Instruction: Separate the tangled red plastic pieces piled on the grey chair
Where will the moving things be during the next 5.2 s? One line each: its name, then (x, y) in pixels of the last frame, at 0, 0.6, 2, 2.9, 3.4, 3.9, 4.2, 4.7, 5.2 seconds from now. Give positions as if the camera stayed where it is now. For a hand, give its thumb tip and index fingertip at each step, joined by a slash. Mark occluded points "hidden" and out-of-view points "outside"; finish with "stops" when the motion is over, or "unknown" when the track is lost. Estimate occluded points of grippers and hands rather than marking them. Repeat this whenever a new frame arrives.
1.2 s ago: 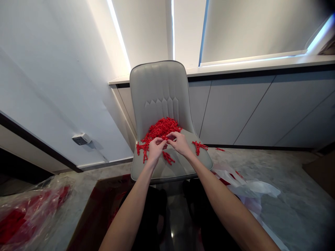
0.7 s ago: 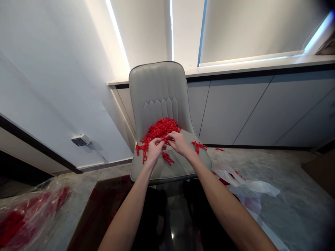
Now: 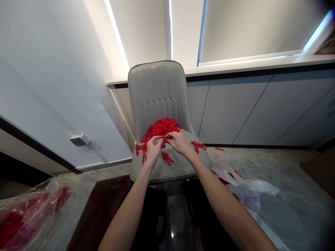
right hand: (168, 140)/(165, 139) (167, 141)/(165, 140) (165, 140)/(163, 135) (166, 139)/(163, 137) (166, 141)/(163, 136) (166, 142)/(164, 140) (165, 142)/(165, 142) (165, 140)/(166, 142) (165, 141)/(167, 148)

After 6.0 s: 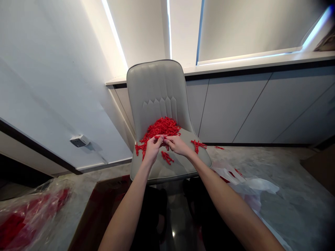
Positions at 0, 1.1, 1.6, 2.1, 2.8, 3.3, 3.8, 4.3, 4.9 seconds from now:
left hand: (164, 136)/(166, 137) (149, 131)/(155, 134) (148, 132)/(154, 134) (148, 132)/(153, 133) (151, 132)/(156, 134) (158, 133)/(162, 136) (162, 134)/(162, 136) stops
right hand: (163, 140)/(167, 149) (166, 139)/(166, 146) (164, 140)/(163, 147) (163, 143)/(163, 149) (159, 140)/(160, 148) (161, 135)/(163, 144) (162, 134)/(165, 144) (161, 137)/(159, 138) (161, 137)/(157, 140)

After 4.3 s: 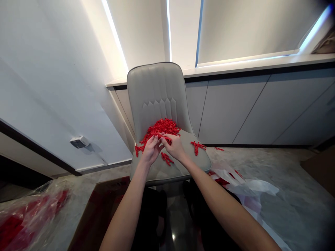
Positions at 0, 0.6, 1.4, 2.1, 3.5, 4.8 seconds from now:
right hand: (161, 138)/(159, 140) (161, 138)/(158, 141) (159, 140)/(157, 138) (160, 140)/(159, 142) (159, 141)/(161, 146) (164, 139)/(164, 138)

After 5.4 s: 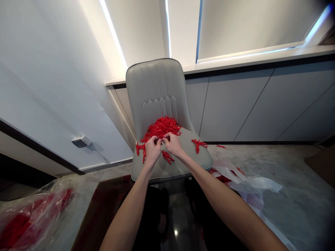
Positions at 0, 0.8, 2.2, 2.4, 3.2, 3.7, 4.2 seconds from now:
left hand: (161, 139)/(161, 142) (163, 139)/(163, 135) (163, 137)/(163, 135) (162, 137)/(163, 135) (161, 138)/(161, 138) (161, 138)/(162, 139) (162, 139)/(163, 141)
right hand: (164, 138)/(163, 139) (164, 136)/(165, 134) (164, 135)/(165, 132) (164, 136)/(165, 134) stops

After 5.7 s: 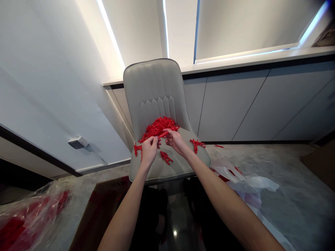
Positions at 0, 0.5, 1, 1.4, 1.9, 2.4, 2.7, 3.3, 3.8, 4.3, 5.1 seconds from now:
red plastic figure piece: (163, 135) (163, 134) (166, 137) (165, 137) (164, 142) (162, 142) (166, 146) (166, 158) stops
red plastic figure piece: (196, 144) (196, 144) (196, 144) (196, 144) (196, 144) (196, 144) (196, 144) (196, 145) (193, 145) (185, 146) (184, 144)
left hand: (158, 137)/(161, 142) (156, 137)/(159, 142) (162, 139)/(163, 146) (161, 138)/(163, 145) (164, 138)/(164, 146) (161, 137)/(163, 145) (163, 145)/(165, 152) (157, 150)/(157, 151) (155, 148)/(156, 149) (158, 144)/(158, 140) (158, 140)/(159, 132)
right hand: (167, 129)/(164, 131) (172, 126)/(167, 128) (170, 127)/(169, 130) (168, 129)/(167, 131) (163, 133)/(166, 139) (161, 134)/(162, 141) (165, 140)/(167, 140) (191, 136)/(196, 135) (192, 148)/(194, 146) (187, 143)/(187, 144) (183, 139)/(182, 141)

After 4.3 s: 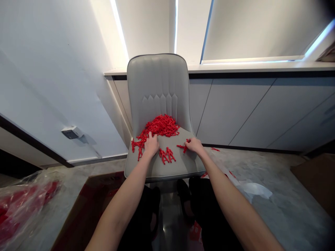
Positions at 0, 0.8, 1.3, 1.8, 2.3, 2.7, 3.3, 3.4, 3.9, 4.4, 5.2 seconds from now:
red plastic figure piece: (184, 146) (184, 145) (183, 144) (183, 145) (183, 145) (178, 141) (179, 137) (179, 137) (179, 137) (176, 136) (175, 136)
left hand: (156, 142)/(157, 138) (157, 137)/(159, 130) (155, 136)/(155, 132) (155, 138)/(156, 140) (154, 140)/(156, 140) (153, 140)/(156, 140) (165, 134)/(166, 135) (168, 133)/(168, 135) (173, 134)/(169, 133) (174, 133)/(171, 132) (171, 132)/(170, 132)
right hand: (186, 143)/(186, 145) (183, 139)/(181, 141) (181, 140)/(180, 142) (181, 141)/(181, 143) (182, 140)/(181, 138) (177, 140)/(181, 135) (177, 137)/(178, 134) (176, 137)/(177, 135) (179, 133)/(179, 132) (176, 136)/(177, 134) (175, 136)/(177, 135)

